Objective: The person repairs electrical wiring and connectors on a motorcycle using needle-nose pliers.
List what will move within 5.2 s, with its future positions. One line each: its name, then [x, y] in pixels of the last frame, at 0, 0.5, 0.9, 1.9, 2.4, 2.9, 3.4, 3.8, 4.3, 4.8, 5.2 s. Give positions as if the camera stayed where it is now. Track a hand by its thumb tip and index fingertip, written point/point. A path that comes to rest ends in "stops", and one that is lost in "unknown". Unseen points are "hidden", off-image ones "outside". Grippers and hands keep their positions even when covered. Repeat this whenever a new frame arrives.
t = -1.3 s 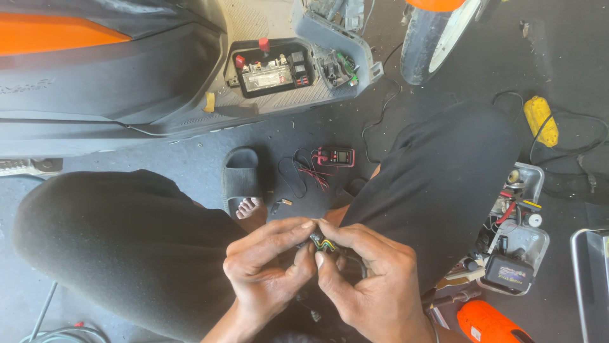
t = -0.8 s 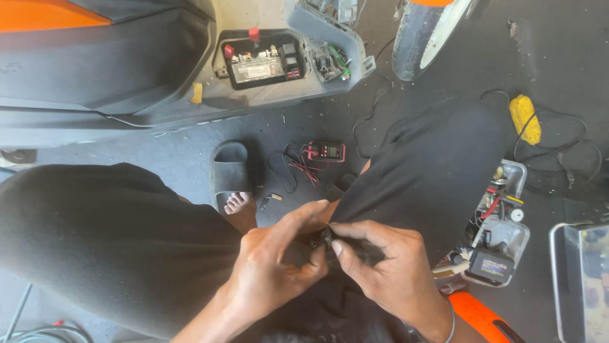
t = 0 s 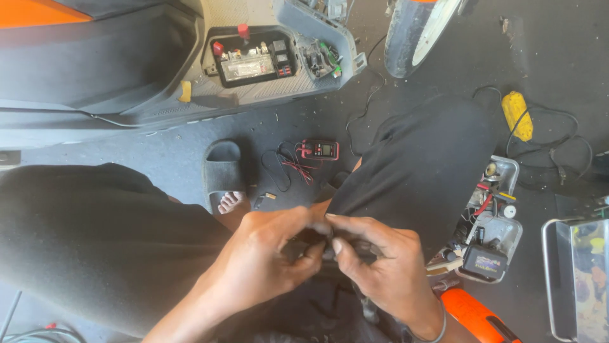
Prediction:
wire harness with connectors: [325, 246] [328, 244] [327, 248] [319, 237] [325, 242] [334, 239] [344, 240] [337, 242] [343, 245] [351, 245] [343, 241]
left hand: [314, 249]/[330, 229] [320, 251]/[330, 219] [325, 258]/[322, 230] [310, 246]/[318, 225] [319, 244]/[325, 230] [330, 248]/[333, 225] [339, 250]/[345, 216] [330, 248]/[345, 221] [353, 274]/[355, 224] [347, 269]/[350, 246] [346, 268]/[341, 215]
right hand: [336, 243]/[331, 221] [337, 234]/[331, 216] [336, 240]/[340, 232] [328, 248]/[337, 228] [329, 250]/[339, 235] [341, 244]/[343, 232] [352, 228]/[344, 221] [345, 227]/[328, 222] [346, 225]/[329, 224] [355, 219]/[345, 229] [352, 223]/[341, 211]

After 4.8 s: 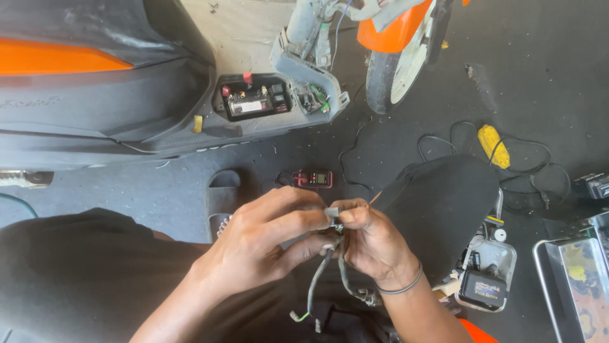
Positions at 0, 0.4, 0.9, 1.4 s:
wire harness with connectors: [336, 232] [329, 227] [327, 221] [339, 217]
left hand: [331, 241]/[332, 220] [330, 242]/[324, 195] [325, 227]/[329, 197] [331, 221]/[343, 189]
right hand: [341, 216]/[333, 226] [338, 217]/[329, 207] [336, 213]/[321, 211] [356, 213]/[341, 210]

